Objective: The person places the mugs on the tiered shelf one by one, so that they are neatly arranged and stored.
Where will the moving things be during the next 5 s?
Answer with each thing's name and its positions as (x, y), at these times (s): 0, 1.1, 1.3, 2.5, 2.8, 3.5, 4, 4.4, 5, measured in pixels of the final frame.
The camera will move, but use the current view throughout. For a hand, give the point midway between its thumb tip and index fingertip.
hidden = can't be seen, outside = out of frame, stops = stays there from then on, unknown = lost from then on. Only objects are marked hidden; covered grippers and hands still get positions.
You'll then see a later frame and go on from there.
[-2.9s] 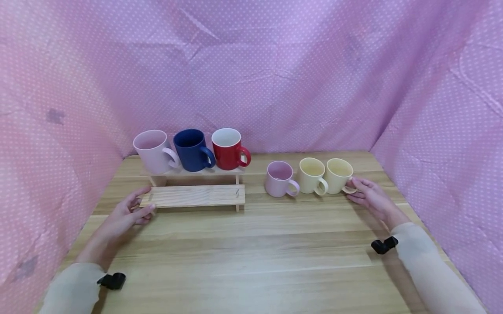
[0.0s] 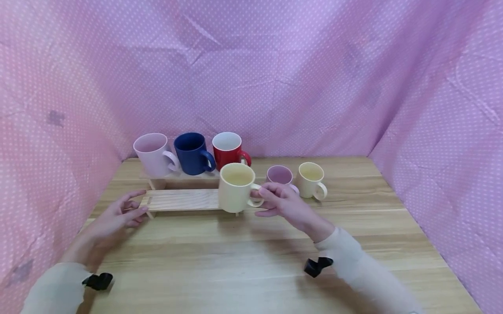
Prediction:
pale yellow mug: (237, 188) (163, 191) (162, 193) (156, 190) stops
right hand: (254, 196) (175, 198) (170, 201) (165, 202) (166, 203) (199, 209) (270, 197) (319, 178) (327, 175)

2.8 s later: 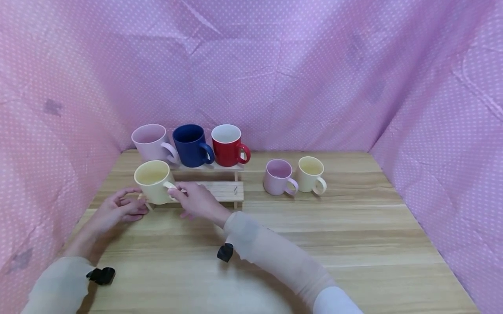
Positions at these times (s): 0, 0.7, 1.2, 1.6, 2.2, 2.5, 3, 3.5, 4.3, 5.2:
pale yellow mug: (310, 174) (310, 174) (310, 174) (310, 174) (310, 174) (310, 174) (311, 175) (310, 175) (310, 174) (311, 161)
right hand: (165, 196) (197, 202) (269, 192) (319, 173) (327, 170) (322, 179) (319, 184) (318, 184) (316, 185) (319, 174)

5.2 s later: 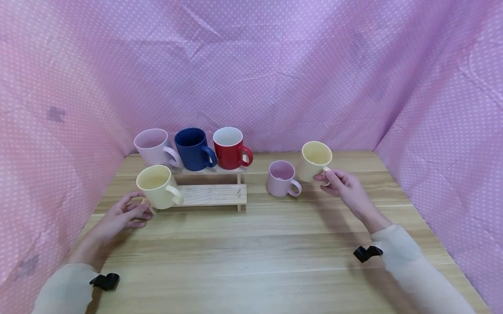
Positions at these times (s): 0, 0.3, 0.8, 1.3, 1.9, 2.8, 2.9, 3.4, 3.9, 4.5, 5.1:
pale yellow mug: (314, 161) (310, 155) (269, 164) (243, 171) (211, 185) (195, 186) stops
right hand: (323, 175) (319, 169) (283, 180) (256, 186) (221, 193) (206, 195) (206, 195) (205, 195) (206, 194) (235, 186) (300, 170)

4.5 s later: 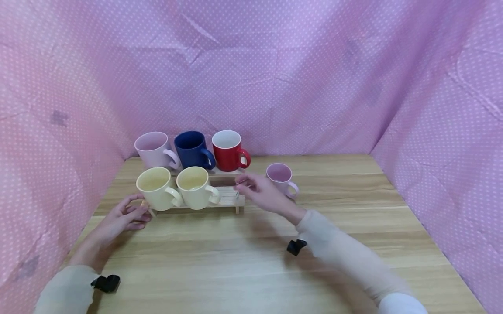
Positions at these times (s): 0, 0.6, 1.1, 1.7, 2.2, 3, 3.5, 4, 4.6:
pink mug: (279, 178) (279, 178) (279, 178) (276, 179) (276, 178) (272, 182) (250, 187) (230, 189) (231, 188)
right hand: (233, 187) (296, 172) (292, 183) (289, 188) (288, 191) (286, 193) (272, 195) (249, 193) (244, 193)

